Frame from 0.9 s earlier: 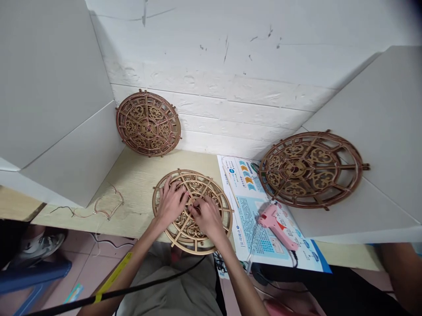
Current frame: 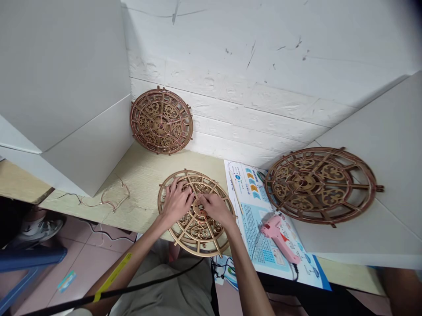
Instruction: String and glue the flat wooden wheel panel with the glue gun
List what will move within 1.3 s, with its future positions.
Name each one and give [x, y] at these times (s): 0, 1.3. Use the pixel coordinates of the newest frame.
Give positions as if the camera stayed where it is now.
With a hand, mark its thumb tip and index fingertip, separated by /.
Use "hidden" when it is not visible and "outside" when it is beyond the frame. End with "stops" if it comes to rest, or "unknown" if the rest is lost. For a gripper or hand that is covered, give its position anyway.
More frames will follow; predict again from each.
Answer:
right hand: [199, 194]/[203, 207] [185, 184]/[192, 188]

